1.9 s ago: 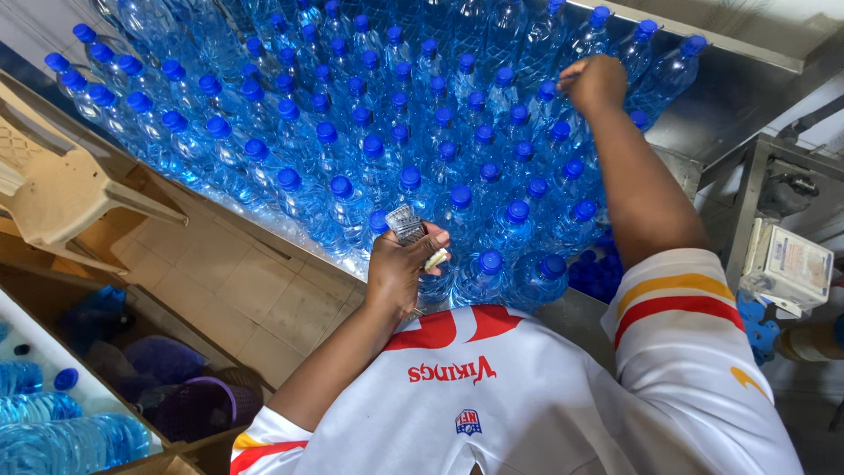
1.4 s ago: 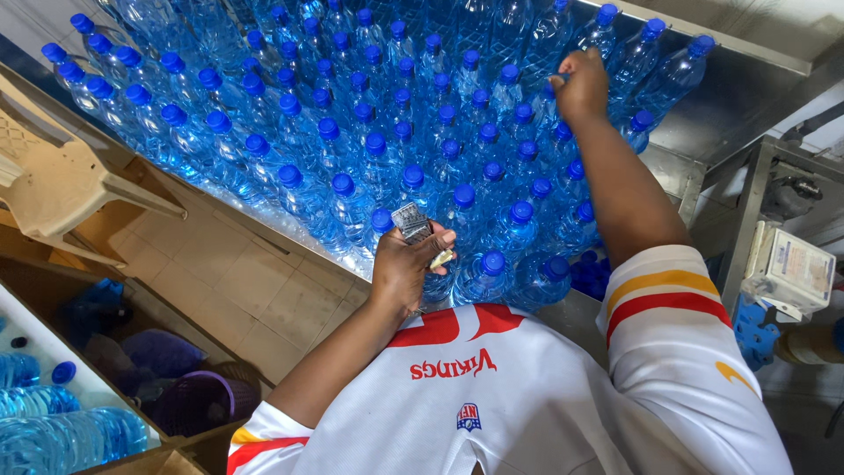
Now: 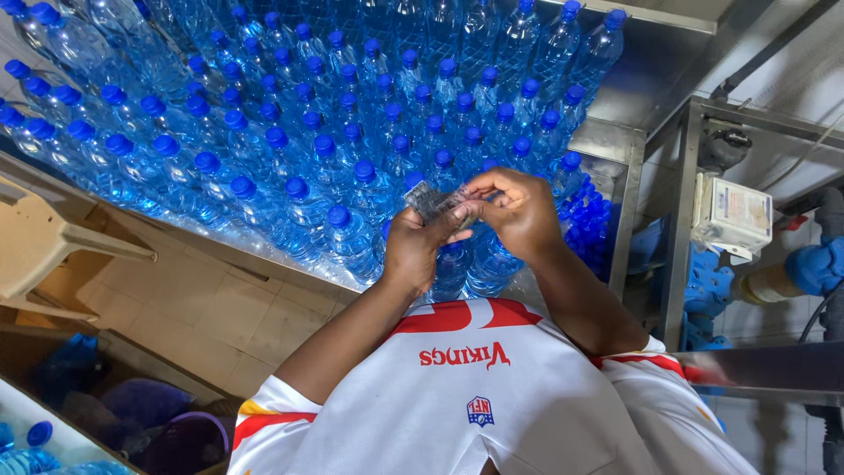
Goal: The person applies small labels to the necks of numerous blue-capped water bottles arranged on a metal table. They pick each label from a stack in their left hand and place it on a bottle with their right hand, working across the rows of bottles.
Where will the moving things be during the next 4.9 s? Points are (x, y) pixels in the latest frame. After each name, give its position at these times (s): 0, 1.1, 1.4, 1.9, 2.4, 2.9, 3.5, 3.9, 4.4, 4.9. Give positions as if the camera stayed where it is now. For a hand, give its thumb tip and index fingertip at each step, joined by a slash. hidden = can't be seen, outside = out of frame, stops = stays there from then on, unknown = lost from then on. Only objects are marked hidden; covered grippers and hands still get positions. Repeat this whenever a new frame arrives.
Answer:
stack of clear neck labels: (429, 203) (424, 209) (421, 210) (423, 213) (427, 213) (437, 223) (435, 222) (433, 218) (406, 212) (403, 215)
clear neck label: (456, 199) (494, 166) hidden hidden hidden hidden hidden hidden hidden hidden
clear neck label: hidden hidden hidden hidden (469, 211) (502, 201) (536, 180) hidden hidden hidden
left hand: (467, 210)/(464, 201) (453, 212)/(450, 203) (450, 211)/(448, 204) (460, 214)/(451, 207) (461, 217)/(455, 210) (468, 226)/(463, 222) (465, 222)/(461, 220) (468, 223)/(461, 219) (436, 223)/(434, 213) (432, 232)/(430, 224)
right hand: (461, 205)/(465, 189) (500, 170)/(496, 163) (490, 156)/(485, 152) (474, 213)/(479, 176) (480, 203)/(471, 199) (518, 202)/(502, 193) (537, 170)/(539, 167) (521, 200)/(536, 177) (447, 221)/(451, 211) (503, 216)/(466, 212)

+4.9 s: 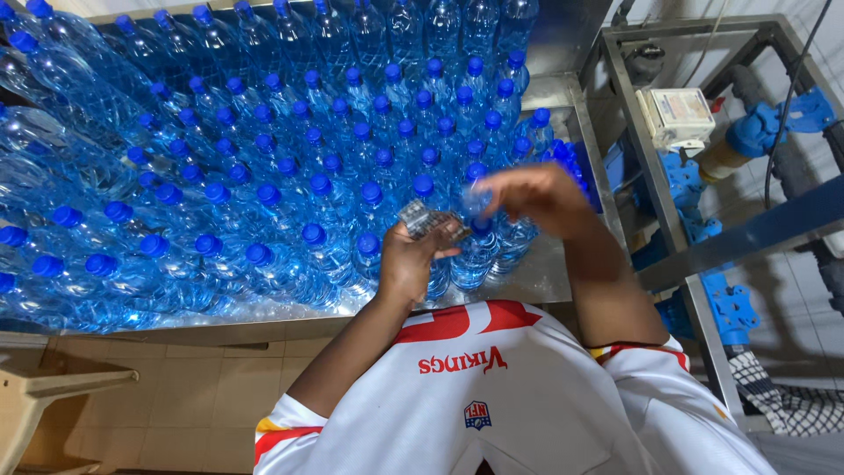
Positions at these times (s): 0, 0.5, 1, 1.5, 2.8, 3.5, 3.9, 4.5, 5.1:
stack of clear neck labels: (422, 219) (417, 193) (417, 190) (422, 192) (422, 194) (416, 192) (415, 191) (418, 199) (421, 200)
clear neck label: (475, 199) (495, 118) hidden hidden hidden hidden hidden hidden hidden
clear neck label: hidden hidden hidden hidden (474, 182) (532, 121) hidden hidden hidden
clear neck label: hidden hidden hidden hidden hidden hidden hidden (457, 182) (465, 198)
left hand: (456, 223)/(449, 217) (443, 190)/(438, 186) (441, 184)/(435, 182) (454, 185)/(443, 184) (461, 189)/(455, 186) (448, 183)/(436, 181) (444, 182)/(432, 182) (454, 189)/(443, 188) (456, 197)/(451, 194)
right hand: (528, 181)/(486, 192) (490, 122)/(487, 115) (480, 142)/(480, 115) (480, 161)/(473, 129) (486, 200)/(486, 196) (533, 121)/(534, 114) (535, 133)/(527, 111) (468, 177)/(467, 175) (494, 200)/(477, 207)

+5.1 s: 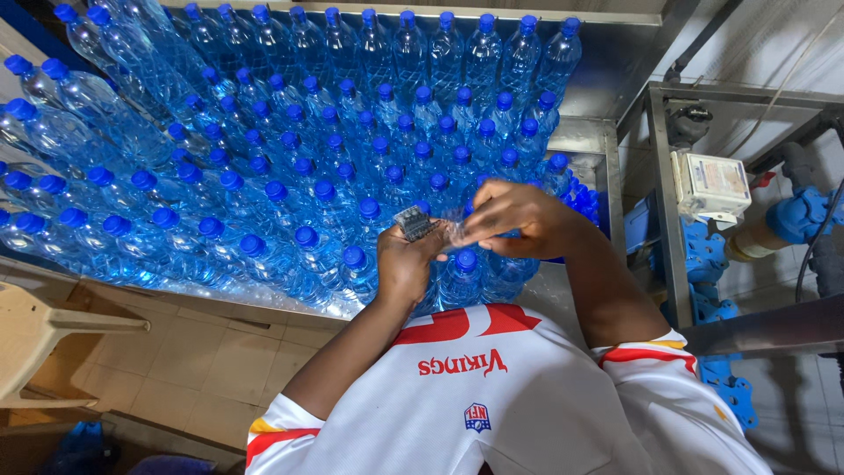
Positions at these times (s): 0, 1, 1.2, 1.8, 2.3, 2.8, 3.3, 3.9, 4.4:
stack of clear neck labels: (414, 223) (395, 224) (393, 222) (388, 220) (409, 217) stops
clear neck label: hidden hidden hidden (432, 200) (525, 120) (525, 121) hidden hidden hidden
left hand: (449, 227)/(445, 223) (430, 216)/(422, 215) (423, 212)/(416, 210) (424, 209)/(419, 209) (445, 216)/(439, 216) (442, 214)/(435, 218) (439, 216)/(434, 224) (449, 219)/(447, 213) (448, 220)/(443, 215)
right hand: (477, 240)/(458, 244) (474, 128)/(475, 116) (467, 144)/(474, 112) (439, 196)/(437, 188) (527, 115)/(516, 112) (527, 120)/(526, 108) (507, 143)/(518, 121) (451, 214)/(451, 216) (462, 217)/(463, 194)

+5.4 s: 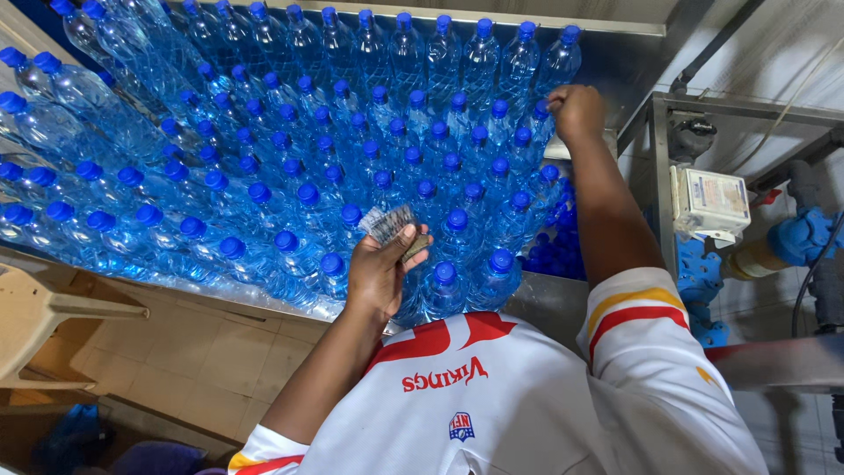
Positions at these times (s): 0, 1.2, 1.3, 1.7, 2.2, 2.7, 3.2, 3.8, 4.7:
stack of clear neck labels: (390, 226) (379, 231) (378, 231) (377, 234) (368, 235) (366, 239) (362, 240) (346, 244) (367, 257)
clear neck label: hidden (415, 217) (418, 228) (497, 85) (503, 102) (507, 103) hidden hidden hidden
left hand: (411, 228)/(417, 219) (410, 221)/(405, 217) (408, 224)/(403, 219) (406, 229)/(408, 222) (395, 229)/(397, 221) (393, 234)/(395, 226) (387, 234)/(391, 226) (362, 240)/(372, 229) (379, 254)/(389, 247)
right hand: (550, 99)/(545, 98) (423, 210)/(421, 206) (419, 227)/(418, 225) (499, 83)/(498, 76) (506, 97)/(502, 91) (516, 89)/(507, 98) (492, 116)/(494, 86) (484, 139)/(502, 99) (523, 293)/(529, 273)

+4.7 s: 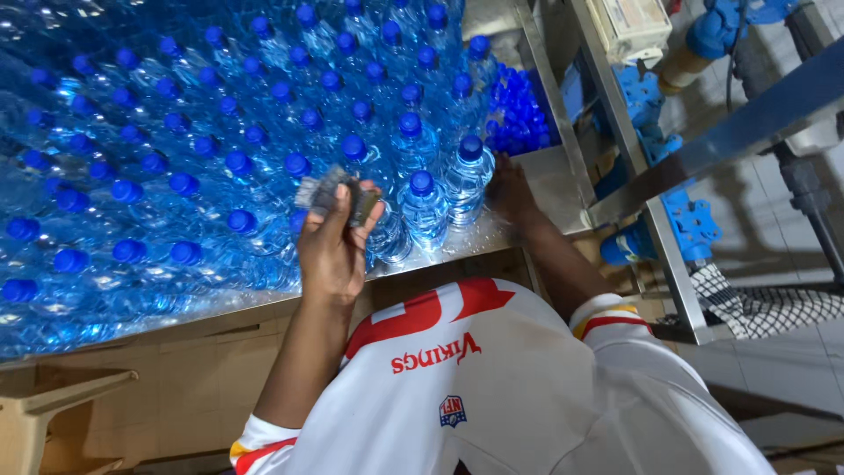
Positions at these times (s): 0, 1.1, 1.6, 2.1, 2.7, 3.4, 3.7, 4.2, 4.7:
stack of clear neck labels: (332, 197) (429, 181) (398, 193) (403, 205) (378, 197) (367, 186) (349, 194) (345, 199) (368, 200)
clear neck label: hidden (474, 170) (461, 146) hidden hidden hidden hidden hidden hidden
clear neck label: hidden hidden hidden hidden (419, 178) (416, 172) (410, 119) hidden hidden
left hand: (343, 188)/(350, 179) (461, 170)/(451, 167) (426, 177)/(410, 176) (435, 184)/(418, 182) (415, 186)/(399, 182) (402, 178)/(391, 171) (375, 181)/(369, 175) (371, 188)/(368, 177) (401, 182)/(389, 178)
right hand: (491, 185)/(489, 165) (493, 178)/(495, 167) (462, 143)/(458, 136) (467, 191)/(456, 150) (429, 169)/(416, 166) (438, 164)/(415, 158) (423, 122)/(418, 112) (408, 116)/(391, 89) (404, 183)/(403, 172)

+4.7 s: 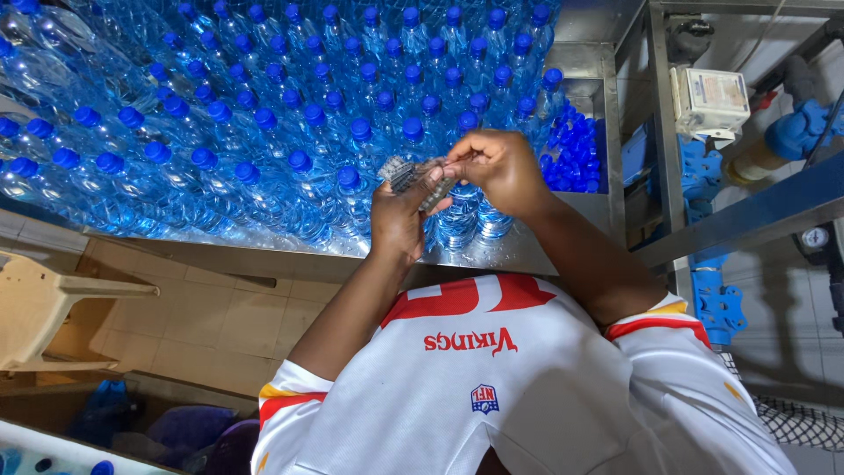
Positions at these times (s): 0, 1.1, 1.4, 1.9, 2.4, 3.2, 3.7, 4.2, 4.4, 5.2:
stack of clear neck labels: (409, 177) (387, 185) (380, 196) (396, 210) (382, 202) (350, 196) (356, 205) (373, 206) (378, 210) (375, 223)
clear neck label: (442, 168) (459, 171) hidden hidden hidden hidden hidden hidden hidden hidden
clear neck label: hidden hidden hidden (424, 194) (416, 179) (412, 120) hidden hidden hidden hidden
clear neck label: hidden hidden hidden hidden hidden hidden hidden (399, 184) (400, 184) (419, 196)
left hand: (442, 169)/(434, 165) (416, 178)/(404, 173) (408, 187)/(393, 182) (433, 200)/(423, 194) (413, 192)/(405, 190) (374, 185)/(367, 187) (381, 191)/(375, 189) (401, 193)/(392, 189) (403, 195)/(394, 194) (402, 205)/(394, 205)
right hand: (445, 172)/(447, 162) (468, 168)/(463, 164) (465, 182)/(445, 160) (431, 191)/(433, 186) (429, 174)/(427, 171) (406, 119)/(407, 113) (398, 153)/(388, 105) (408, 184)/(408, 188) (415, 181)/(406, 185) (436, 183)/(419, 186)

